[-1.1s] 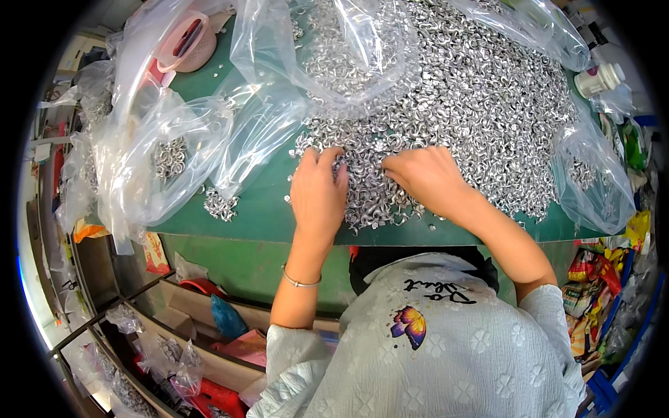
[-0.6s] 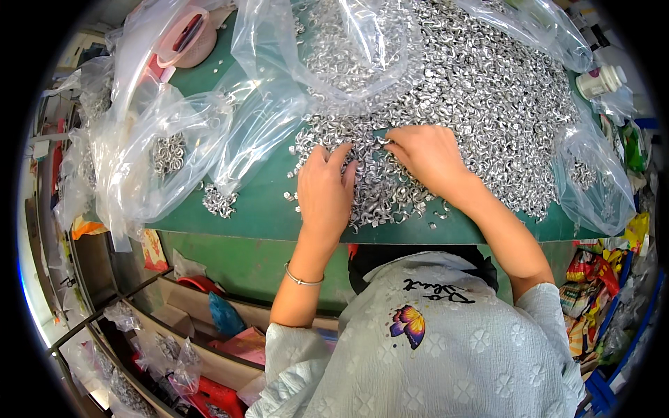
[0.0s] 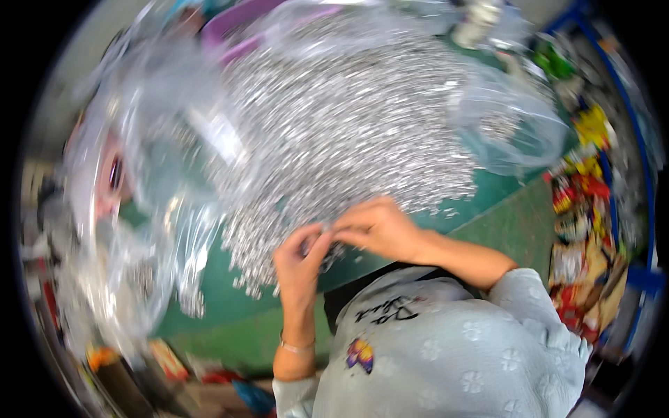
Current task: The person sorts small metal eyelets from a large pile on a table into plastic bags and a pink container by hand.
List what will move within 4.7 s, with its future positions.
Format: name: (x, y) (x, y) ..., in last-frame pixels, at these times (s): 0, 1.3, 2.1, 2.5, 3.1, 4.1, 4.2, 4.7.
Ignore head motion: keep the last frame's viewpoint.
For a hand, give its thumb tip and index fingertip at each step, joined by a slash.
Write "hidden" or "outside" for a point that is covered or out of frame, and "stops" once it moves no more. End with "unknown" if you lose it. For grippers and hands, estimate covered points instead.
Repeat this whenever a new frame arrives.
small silver metal eyelet: (326, 227) (562, 137) (571, 140) (571, 140) (571, 140) hidden hidden hidden
small silver metal eyelet: hidden hidden (536, 142) (549, 149) (551, 164) hidden hidden hidden
handful of silver metal eyelets: hidden hidden hidden (558, 169) (566, 188) (435, 202) (415, 198) (433, 199)
left hand: (329, 234)/(324, 230) (358, 226)/(358, 220) (334, 239)/(336, 234) (338, 236)/(339, 233) (364, 237)/(366, 231) (311, 253)/(317, 242) (309, 253)/(314, 241) (325, 240)/(329, 229)
right hand: (340, 238)/(335, 227) (558, 138)/(560, 138) (534, 144)/(538, 144) (551, 153)/(547, 154) (558, 167)/(553, 167) (414, 200)/(411, 193) (396, 202)/(395, 189) (414, 193)/(414, 188)

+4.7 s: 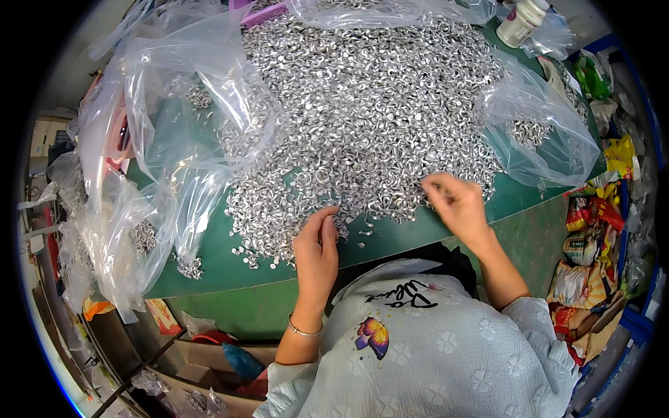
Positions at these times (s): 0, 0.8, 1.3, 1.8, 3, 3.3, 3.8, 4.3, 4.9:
handful of silver metal eyelets: (446, 195) (435, 172) (497, 159) (564, 212) (480, 184) (469, 186) (450, 188) (433, 191) (427, 193)
left hand: (328, 220)/(334, 210) (380, 209)/(375, 198) (397, 211)/(388, 194) (388, 207)/(379, 198) (391, 208)/(381, 202) (394, 192)/(387, 181) (389, 209)/(385, 196) (355, 197)/(365, 207) (384, 192)/(383, 180)
right hand: (428, 186)/(428, 180) (426, 169)/(430, 164) (476, 152)/(473, 154) (552, 193)/(550, 187) (463, 178)/(451, 168) (422, 157)/(421, 146) (437, 184)/(430, 193) (412, 187)/(409, 175) (406, 187)/(411, 179)

